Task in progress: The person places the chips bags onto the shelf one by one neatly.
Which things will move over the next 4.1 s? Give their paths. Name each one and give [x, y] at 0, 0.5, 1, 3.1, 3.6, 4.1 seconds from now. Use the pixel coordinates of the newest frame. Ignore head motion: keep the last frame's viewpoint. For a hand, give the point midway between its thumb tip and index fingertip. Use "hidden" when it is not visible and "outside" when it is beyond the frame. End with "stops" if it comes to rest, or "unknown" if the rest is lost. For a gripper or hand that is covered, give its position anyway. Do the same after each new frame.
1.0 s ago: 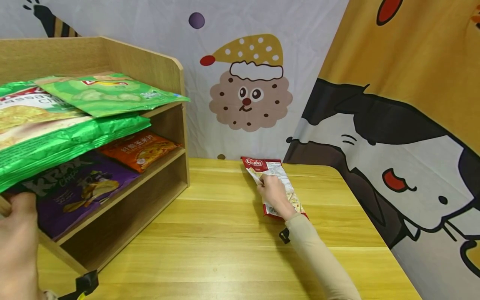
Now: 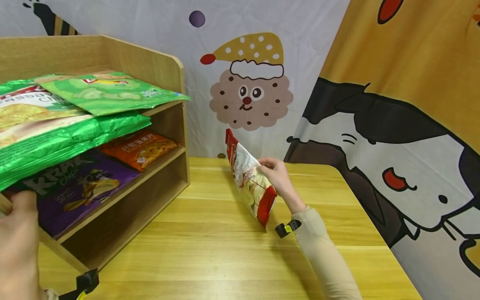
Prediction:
red and white Chuba cassava chips bag: [250, 178] [250, 187] [253, 192] [253, 197] [252, 196] hidden
right hand: [258, 166] [265, 170] [271, 179] [271, 193] [271, 189] unknown

